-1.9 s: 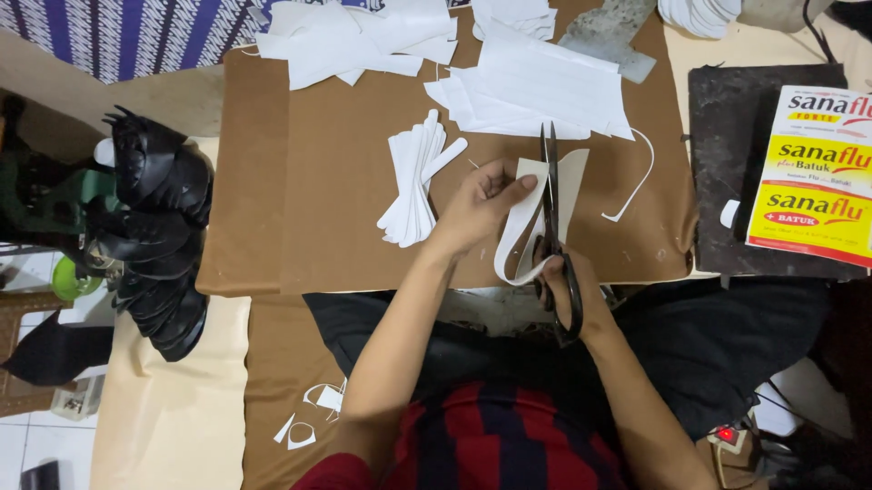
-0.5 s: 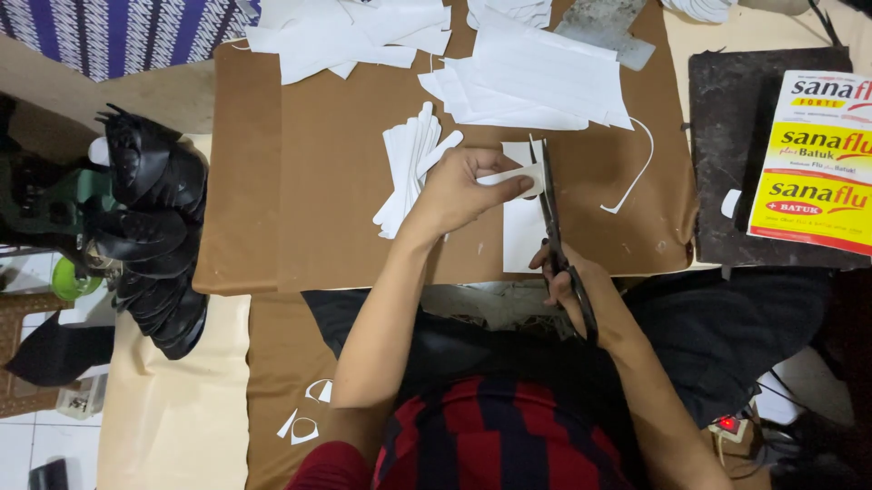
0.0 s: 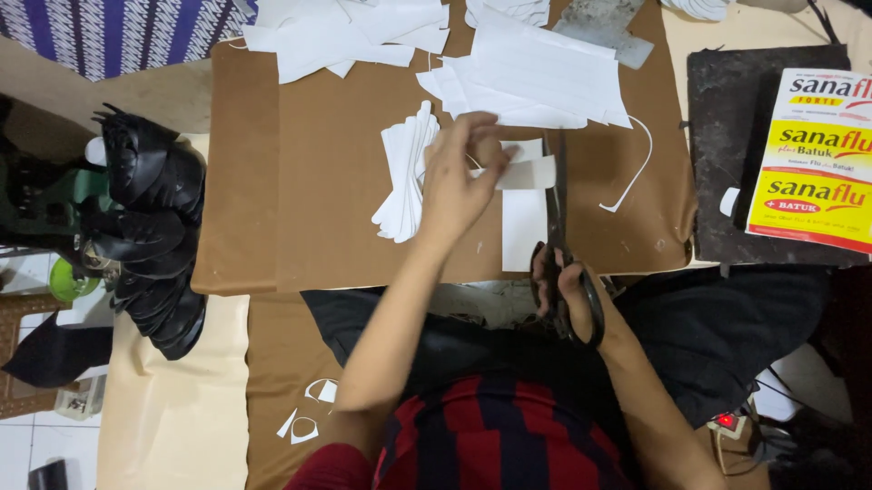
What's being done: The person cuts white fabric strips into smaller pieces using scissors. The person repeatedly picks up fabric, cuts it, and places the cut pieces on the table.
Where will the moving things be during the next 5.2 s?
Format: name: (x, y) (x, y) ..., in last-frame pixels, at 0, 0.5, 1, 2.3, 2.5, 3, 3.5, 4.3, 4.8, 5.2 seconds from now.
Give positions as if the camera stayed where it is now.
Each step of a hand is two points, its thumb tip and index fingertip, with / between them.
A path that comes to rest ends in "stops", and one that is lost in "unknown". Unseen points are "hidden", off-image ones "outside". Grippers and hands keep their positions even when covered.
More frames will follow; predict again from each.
large black scissors: (557, 245) (545, 245) (546, 247) (548, 251) (548, 252) (546, 254) stops
narrow white fabric strip: (501, 174) (494, 157) (474, 170) (492, 160) (490, 152) (503, 140) (508, 141) (515, 154) (515, 151) (516, 143)
left hand: (512, 154)/(496, 121) (527, 178)/(515, 170) (523, 187)/(508, 173) (522, 189)/(499, 167) (521, 187)/(499, 160) (521, 193)/(507, 149) (521, 194)/(513, 149) (534, 211)/(521, 157) (537, 212)/(523, 157) (526, 197)/(514, 146)
right hand: (572, 259)/(528, 269) (551, 265)/(512, 276) (542, 277)/(516, 260) (541, 274)/(537, 297) (543, 273)/(537, 299) (543, 277)/(542, 305) (537, 277)/(546, 314) (540, 289)/(535, 310) (533, 283)/(541, 316) (538, 289)/(537, 316)

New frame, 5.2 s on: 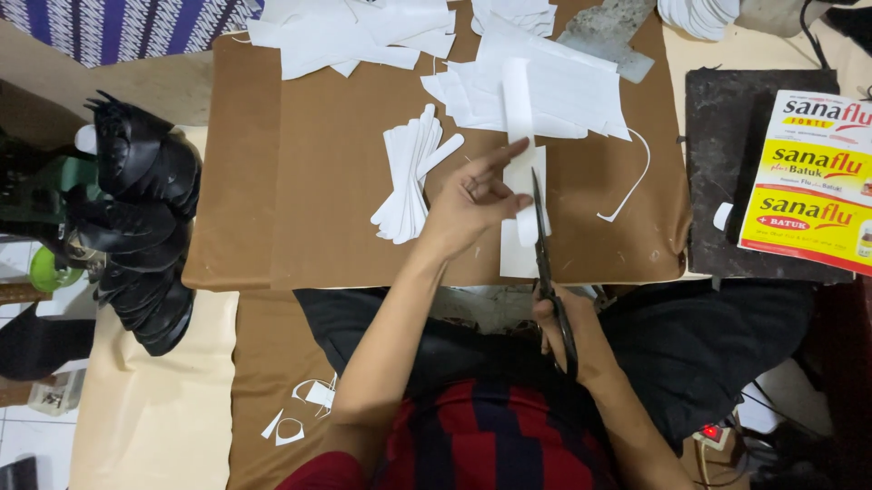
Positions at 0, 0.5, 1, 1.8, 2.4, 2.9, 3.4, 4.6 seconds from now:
large black scissors: (544, 265) (547, 264) (546, 268) (550, 265) (550, 266) (548, 263) (552, 261) (553, 249)
narrow white fabric strip: (520, 150) (525, 166) (520, 169) (531, 187) (535, 211) (532, 218) (537, 224) (531, 239)
left hand: (529, 204)/(518, 153) (536, 219)/(524, 165) (531, 196)/(517, 140) (536, 211)/(523, 157) (540, 213)/(525, 154) (534, 218)/(519, 167) (543, 230)/(535, 223) (542, 193)/(535, 203)
right hand: (539, 295)/(535, 322) (541, 294)/(537, 316) (536, 294)/(537, 323) (535, 289)/(539, 315) (540, 289)/(531, 317) (538, 289)/(530, 307) (541, 283)/(528, 298) (546, 279)/(530, 289)

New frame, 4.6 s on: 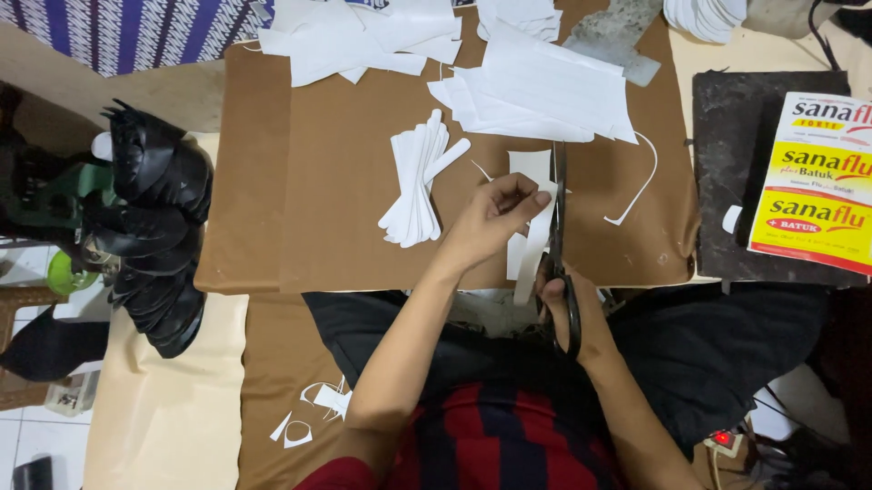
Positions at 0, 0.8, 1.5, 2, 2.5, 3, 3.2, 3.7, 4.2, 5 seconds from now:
large black scissors: (557, 252) (560, 255) (556, 260) (559, 261) (565, 271) (598, 236) (585, 232) (581, 229) (597, 238) (548, 287)
narrow white fabric strip: (535, 242) (530, 226) (516, 213) (514, 209) (516, 219) (414, 178) (392, 174) hidden hidden hidden
white rectangular fabric piece: (527, 218) (527, 218) (527, 218) (527, 218) (527, 218) (527, 218) (527, 218) (527, 218) (539, 204) (540, 153)
left hand: (545, 197)/(539, 206) (544, 197)/(544, 206) (537, 204)/(537, 208) (535, 216)/(534, 217) (523, 226)/(509, 221) (418, 155)/(415, 151) (394, 148)/(390, 152) (432, 166)/(435, 172) (533, 226)/(526, 206) (515, 199)/(506, 148)
right hand: (550, 281)/(535, 292) (555, 286)/(531, 283) (565, 290)/(537, 308) (574, 286)/(540, 307) (572, 294)/(576, 328) (571, 237)/(590, 261) (572, 239)/(589, 259) (571, 236)/(582, 251) (549, 246)/(584, 254) (536, 319)/(528, 322)

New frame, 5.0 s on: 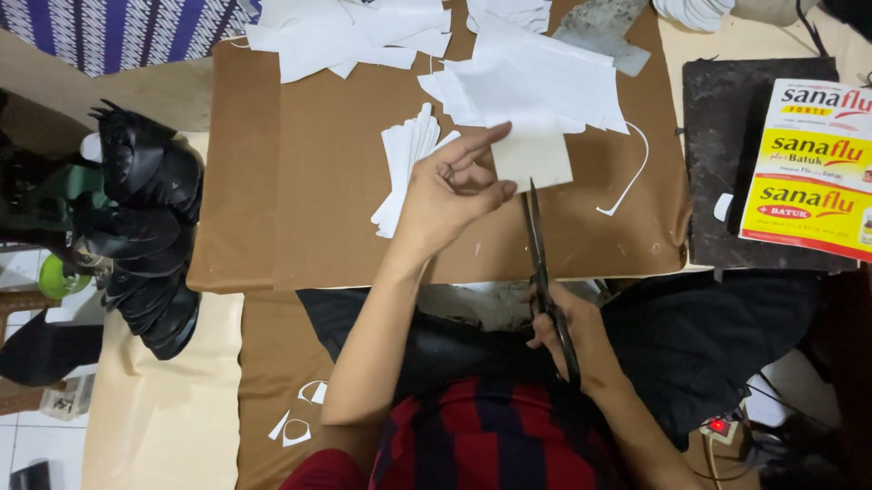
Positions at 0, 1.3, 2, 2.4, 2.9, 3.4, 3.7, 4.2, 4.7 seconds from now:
white rectangular fabric piece: (530, 143) (538, 154) (536, 154) (535, 153) (533, 157) (526, 138) (532, 142) (533, 141) (541, 163)
left hand: (507, 191)/(498, 140) (521, 205)/(514, 155) (525, 207)/(516, 151) (524, 219)/(514, 164) (526, 215)/(515, 154) (514, 200)/(505, 148) (526, 217)/(513, 163) (531, 215)/(516, 153) (535, 211)/(520, 153)
right hand: (531, 311)/(523, 314) (544, 300)/(528, 310) (537, 300)/(539, 323) (544, 309)/(530, 313) (536, 299)/(541, 326) (538, 303)/(539, 328) (538, 297)/(535, 319) (531, 293)/(539, 324) (542, 296)/(538, 313)

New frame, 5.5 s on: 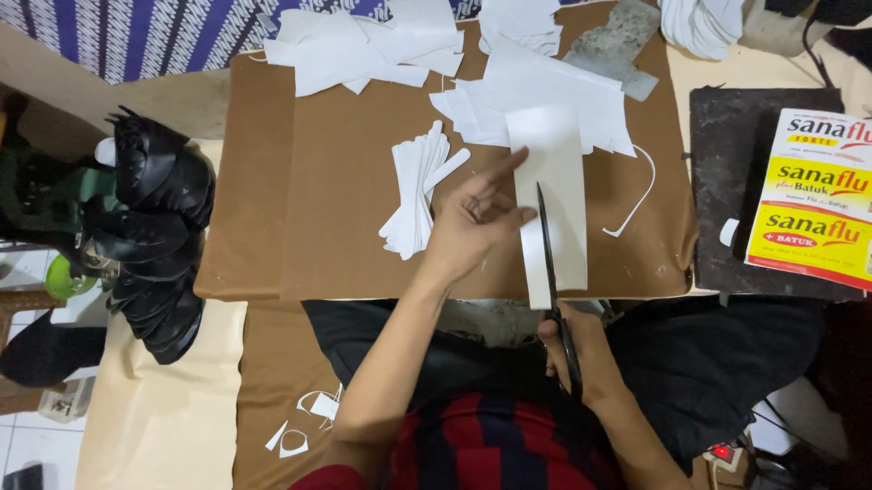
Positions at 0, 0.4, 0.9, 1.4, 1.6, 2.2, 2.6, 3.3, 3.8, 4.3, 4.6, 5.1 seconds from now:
large black scissors: (553, 289) (555, 283) (550, 284) (556, 278) (556, 278) (561, 272) (558, 275) (562, 268) (563, 267) (626, 216) (612, 212) (543, 269)
white rectangular fabric piece: (550, 199) (557, 205) (555, 212) (567, 214) (567, 215) (571, 217) (568, 215) (571, 219) (546, 206) (538, 196) stops
narrow white fabric strip: hidden hidden hidden hidden hidden hidden hidden (517, 259) (511, 209) (527, 219) (522, 214) (478, 189)
left hand: (534, 215)/(526, 154) (539, 235)/(529, 174) (534, 224)/(520, 153) (545, 238)/(533, 184) (544, 236)/(532, 184) (548, 254)/(540, 201) (543, 208)/(530, 197) (551, 210)/(543, 213) (534, 204)/(528, 201) (541, 212)/(532, 172) (545, 232)/(543, 206) (509, 200)/(493, 176)
right hand: (544, 327)/(547, 340) (545, 323)/(545, 331) (538, 322)/(542, 335) (545, 313)/(533, 317) (539, 310)/(535, 319) (547, 294)/(540, 303) (543, 301)/(544, 317) (560, 302)/(531, 300) (563, 295)/(551, 306) (562, 234)/(577, 231) (546, 231)/(563, 225) (532, 296)/(512, 288)

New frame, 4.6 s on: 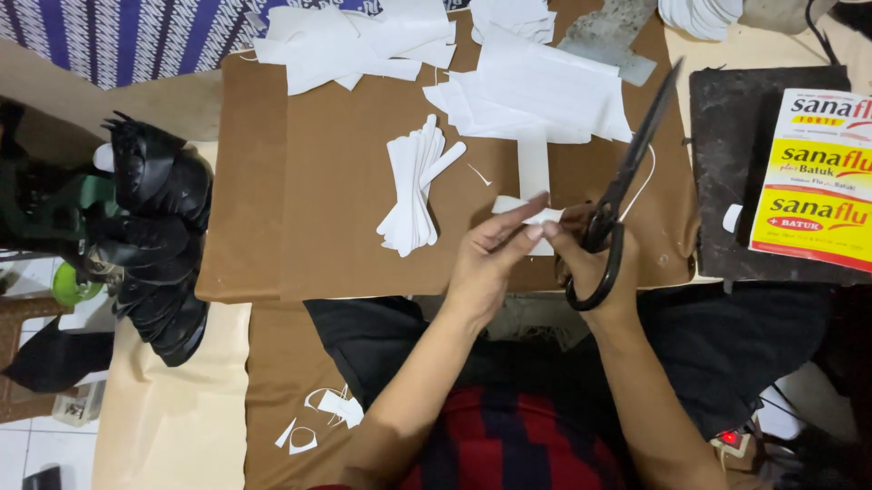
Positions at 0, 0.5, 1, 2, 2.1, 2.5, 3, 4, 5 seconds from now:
large black scissors: (610, 204) (542, 265) (544, 259) (549, 263) (548, 263) (549, 270) (548, 274) stops
narrow white fabric strip: (518, 210) (472, 185) (487, 193) (498, 181) (500, 180) (488, 157) (517, 168) stops
left hand: (542, 228)/(539, 200) (505, 196)/(487, 171) (523, 204)/(507, 176) (520, 200)/(502, 174) (520, 199)/(501, 172) (522, 198)/(502, 159) (531, 209)/(514, 164) (526, 219)/(516, 170) (532, 217)/(529, 158)
right hand: (544, 226)/(561, 219) (530, 293)/(511, 284) (542, 285)/(523, 285) (547, 293)/(532, 313) (544, 291)/(535, 313) (542, 299)/(540, 316) (547, 304)/(533, 324) (535, 303)/(542, 331) (538, 312)/(545, 330)

